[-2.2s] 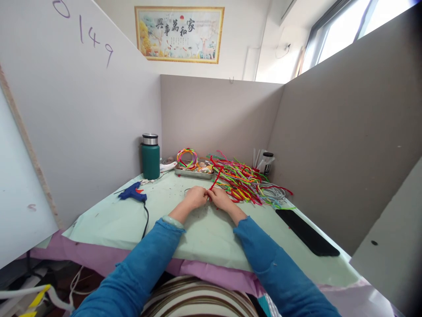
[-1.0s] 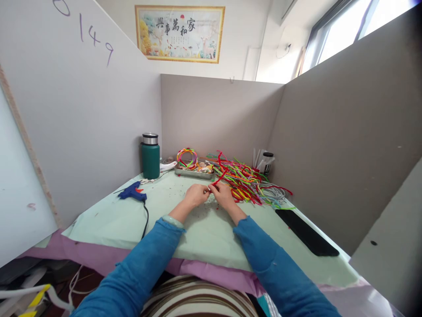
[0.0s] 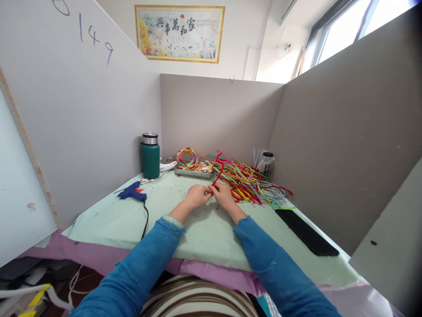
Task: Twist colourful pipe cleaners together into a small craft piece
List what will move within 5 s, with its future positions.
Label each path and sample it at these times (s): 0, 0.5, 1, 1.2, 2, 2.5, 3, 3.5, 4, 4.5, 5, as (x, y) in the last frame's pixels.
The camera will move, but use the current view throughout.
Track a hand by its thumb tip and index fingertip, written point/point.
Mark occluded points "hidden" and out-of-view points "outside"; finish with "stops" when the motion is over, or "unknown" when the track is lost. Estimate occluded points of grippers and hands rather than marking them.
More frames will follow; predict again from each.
red and green pipe cleaner craft piece: (216, 180) (216, 180) (215, 179) (213, 178) (215, 178) (213, 177) (212, 177) (211, 177) (207, 175) stops
left hand: (212, 194)/(210, 195) (210, 191)/(209, 193) (210, 191)/(209, 193) (211, 193)/(209, 194) (210, 190)/(208, 194) (209, 189)/(208, 193) (210, 188)/(208, 192) (210, 187)/(208, 192) (207, 185)/(207, 189) (207, 183)/(207, 188) (209, 182)/(209, 186)
right hand: (210, 186)/(213, 193) (210, 185)/(211, 191) (210, 185)/(209, 190) (210, 186)/(210, 192) (210, 185)/(211, 191) (213, 183)/(212, 189) (213, 183)/(213, 190) (213, 183)/(212, 191) (211, 186)/(210, 192) (211, 181)/(208, 187) (210, 186)/(208, 185)

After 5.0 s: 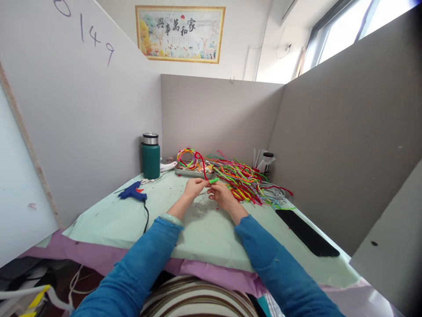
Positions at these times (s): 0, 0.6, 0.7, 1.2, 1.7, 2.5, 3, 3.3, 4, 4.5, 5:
red and green pipe cleaner craft piece: (206, 175) (209, 176) (211, 176) (213, 177) (217, 180) (214, 185) (213, 187) (213, 187) (214, 187) (214, 187) (217, 185)
right hand: (210, 186)/(208, 184) (210, 185)/(208, 183) (210, 185)/(208, 182) (213, 186)/(213, 174) (212, 183)/(213, 182) (207, 182)/(206, 188) (205, 185)/(202, 187) (206, 185)/(202, 187) (205, 186)/(201, 187) (205, 187)/(202, 188) (210, 182)/(207, 187)

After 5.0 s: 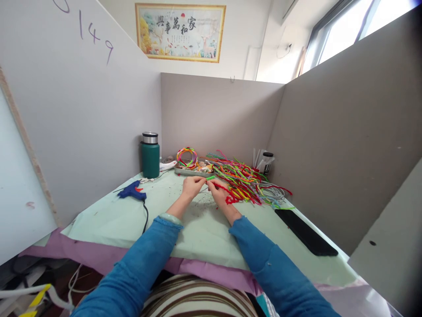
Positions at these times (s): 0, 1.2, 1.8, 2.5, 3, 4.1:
right hand: (209, 182)/(207, 187) (209, 182)/(207, 188) (209, 183)/(207, 191) stops

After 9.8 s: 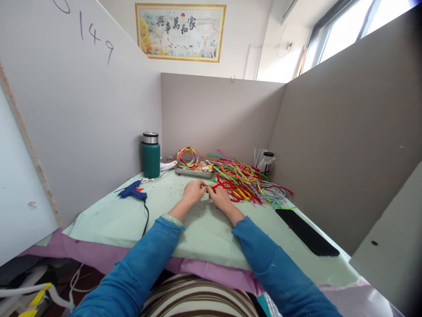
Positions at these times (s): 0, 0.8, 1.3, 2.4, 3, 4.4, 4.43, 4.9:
red and green pipe cleaner craft piece: (216, 186) (216, 186) (217, 183) (218, 183) (217, 183) (209, 179) stops

